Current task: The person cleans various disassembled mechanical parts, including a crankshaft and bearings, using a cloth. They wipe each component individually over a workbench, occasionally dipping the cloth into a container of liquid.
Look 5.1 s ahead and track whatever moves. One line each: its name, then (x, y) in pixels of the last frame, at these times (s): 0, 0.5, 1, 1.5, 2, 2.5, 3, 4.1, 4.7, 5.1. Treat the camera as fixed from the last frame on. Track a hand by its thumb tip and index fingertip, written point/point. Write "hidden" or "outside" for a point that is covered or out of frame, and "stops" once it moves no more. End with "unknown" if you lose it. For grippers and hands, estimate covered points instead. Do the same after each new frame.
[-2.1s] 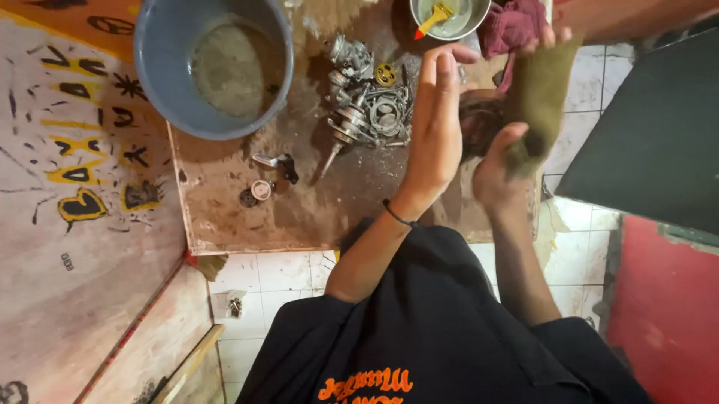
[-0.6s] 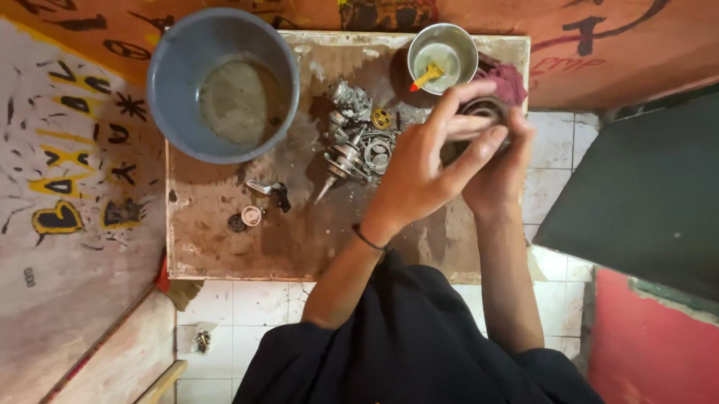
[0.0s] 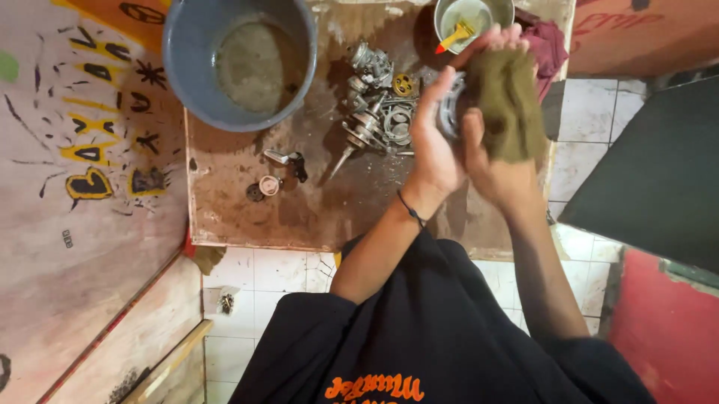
steel ball bearing: (454, 107) (452, 108) (449, 109) (447, 110) (452, 113) (456, 115) (461, 120) (484, 93) (466, 107) (445, 112)
olive green cloth: (508, 103) (416, 110) (480, 85) (498, 96) (471, 140) (489, 123) (475, 143) (489, 129) (457, 137) (461, 113)
left hand: (440, 84)/(472, 72) (351, 170)/(376, 118) (421, 132)/(434, 109) (420, 80)/(465, 59) (422, 61)/(451, 76) (422, 60)/(457, 95) (455, 66)/(486, 99) (456, 81)/(486, 90) (442, 62)/(490, 79) (426, 98)/(446, 70)
right hand: (456, 126)/(466, 92) (392, 141)/(401, 100) (450, 102)/(457, 83) (483, 103)/(485, 90) (457, 182)/(461, 110) (471, 150)/(479, 122) (478, 151)/(486, 110) (492, 141)/(503, 97) (456, 157)/(459, 117) (464, 138)/(474, 88)

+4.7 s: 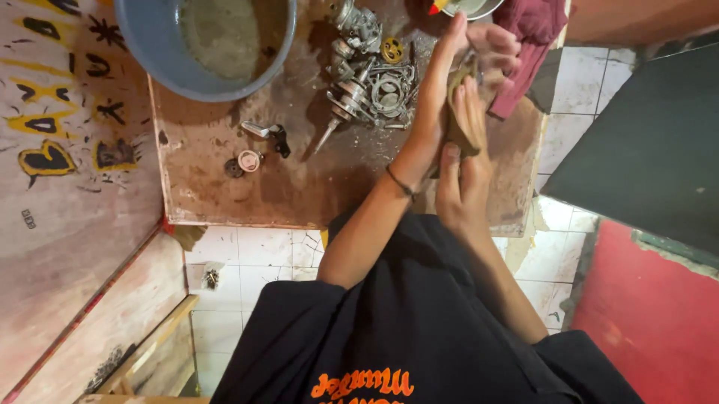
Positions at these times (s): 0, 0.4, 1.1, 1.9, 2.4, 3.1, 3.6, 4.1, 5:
steel ball bearing: (472, 76) (448, 81) (471, 87) (415, 106) (470, 119) (485, 138) (469, 104) (498, 93) hidden
olive green cloth: (461, 112) (467, 84) (480, 107) (481, 142) (487, 158) (508, 198) (485, 185) (515, 181) (522, 199)
left hand: (449, 20)/(501, 44) (429, 64)/(453, 31) (409, 35)/(506, 2) (397, 45)/(430, 90) (468, 73)/(467, 50) (458, 65)/(474, 116) (490, 39)/(498, 96) (530, 4)/(522, 59) (556, 184)/(622, 89)
right hand: (458, 135)/(465, 88) (468, 114)/(484, 55) (473, 129)/(466, 85) (500, 129)/(496, 121) (483, 135)/(500, 138) (472, 176)/(507, 169) (500, 161)/(491, 165) (538, 156)/(549, 140) (531, 174)/(543, 161)

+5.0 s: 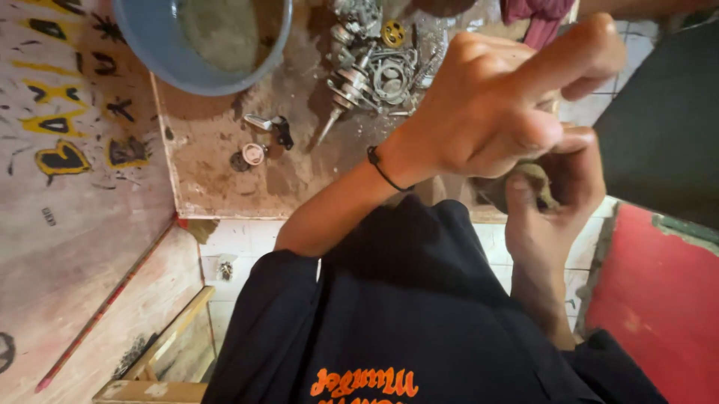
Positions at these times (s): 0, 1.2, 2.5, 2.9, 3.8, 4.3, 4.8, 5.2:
steel ball bearing: hidden (474, 100) (535, 158) (519, 144) (491, 119) (452, 25) (499, 7) outside
olive green cloth: (528, 185) (497, 168) (552, 194) (572, 155) (526, 104) (563, 112) (532, 1) (551, 36)
left hand: (562, 170)/(642, 56) (393, 4)/(463, 12) (564, 126)/(565, 110) (567, 108)/(556, 98) outside/(477, 26) outside/(414, 4) (463, 38)/outside (440, 69)/outside
right hand: (538, 158)/(553, 143) (482, 127)/(500, 121) (542, 173)/(570, 158) (534, 142)/(578, 143) (584, 74)/(541, 66) (683, 102)/(614, 98) outside (571, 47)/(536, 9)

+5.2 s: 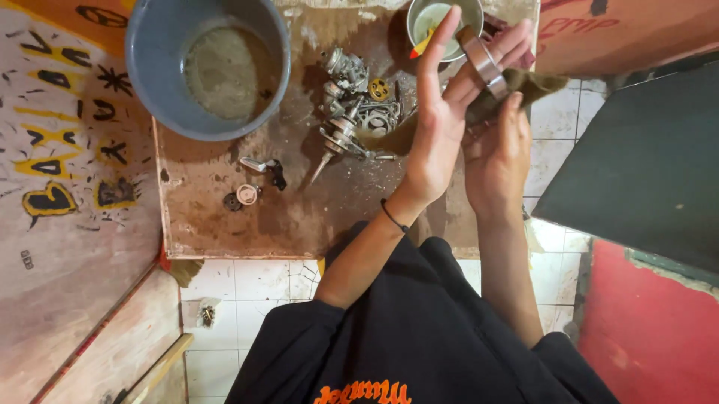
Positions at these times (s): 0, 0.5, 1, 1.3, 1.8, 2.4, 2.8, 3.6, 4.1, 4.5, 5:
steel ball bearing: (483, 65) (500, 81) (486, 97) (471, 113) (473, 130) (494, 133) (488, 91) (435, 94) (455, 108) (441, 105) (454, 103)
olive green cloth: (511, 92) (539, 86) (521, 114) (482, 106) (466, 157) (490, 163) (528, 165) (562, 122) (388, 131) (457, 117) (477, 186)
left hand: (428, 113)/(449, 27) (488, 182)/(460, 60) (415, 85)/(449, 39) (425, 63)/(461, 51) (464, 61)/(492, 60) (482, 75)/(500, 96) (440, 56)/(475, 51) (377, 78)/(432, 75) (397, 63)/(474, 37) (397, 60)/(480, 57) (397, 64)/(469, 64)
right hand: (527, 100)/(499, 72) (567, 101)/(566, 45) (542, 118)/(532, 59) (518, 104)/(521, 45) (489, 135)/(482, 104) (515, 152)/(513, 129) (547, 151)/(537, 146) (614, 89)/(609, 84) (466, 159)/(495, 67) (468, 191)/(448, 115) (488, 159)/(488, 142)

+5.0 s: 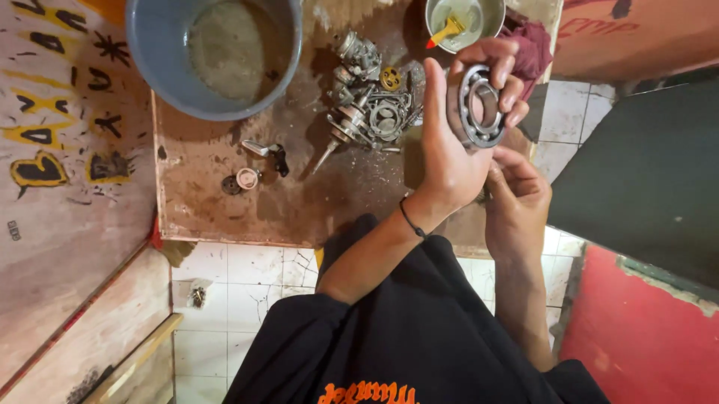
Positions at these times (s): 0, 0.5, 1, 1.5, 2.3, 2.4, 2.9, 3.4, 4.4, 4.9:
steel ball bearing: (477, 107) (488, 111) (530, 140) (584, 123) (566, 101) (560, 103) (535, 109) hidden hidden hidden
olive green cloth: (485, 191) (542, 119) (567, 119) (513, 148) (551, 137) (547, 134) (510, 135) (505, 133) (486, 121) (510, 128)
left hand: (420, 60)/(498, 66) (446, 71)/(510, 89) (541, 138)/(552, 95) (413, 108)/(422, 98) (499, 151)/(539, 113) (505, 143)/(530, 97) (460, 135)/(466, 106) (473, 122)/(467, 97) (471, 99)/(471, 88) (464, 122)/(472, 99)
right hand: (499, 164)/(500, 146) (488, 182)/(493, 153) (537, 153)/(522, 130) (591, 131)/(576, 102) (554, 144)/(549, 101) (537, 144)/(533, 103) (528, 145)/(513, 114) (499, 142)/(496, 121) (486, 153)/(478, 141) (518, 148)/(520, 123)

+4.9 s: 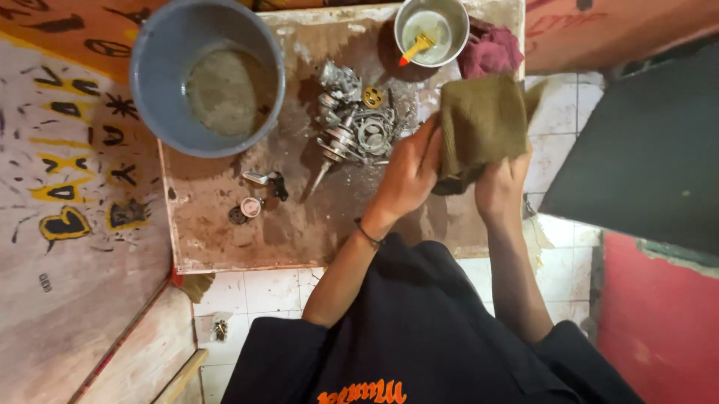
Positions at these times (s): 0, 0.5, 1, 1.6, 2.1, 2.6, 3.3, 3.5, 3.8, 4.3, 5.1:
steel ball bearing: hidden hidden (447, 136) (442, 140) (403, 128) (385, 136) (413, 133) (401, 151) (408, 133) (378, 123) (279, 210)
olive green cloth: (481, 126) (452, 127) (412, 111) (487, 145) (431, 145) (436, 170) (398, 142) (414, 130) (420, 110) (396, 136) (454, 215)
left hand: (435, 125)/(440, 104) (447, 132)/(431, 106) (415, 135)/(427, 119) (425, 139)/(447, 110) (370, 106)/(413, 104) (351, 109)/(389, 99) (386, 132)/(411, 108) (376, 128)/(401, 110) (369, 106)/(416, 88) (361, 110)/(377, 104) (291, 220)/(269, 201)
right hand: (491, 143)/(492, 120) (465, 145)/(467, 118) (465, 156)/(464, 140) (477, 149)/(462, 133) (423, 174)/(424, 146) (418, 173)/(421, 157) (413, 185)/(405, 141) (419, 169)/(410, 133) (417, 177)/(412, 145) (396, 183)/(390, 153) (463, 206)/(456, 191)

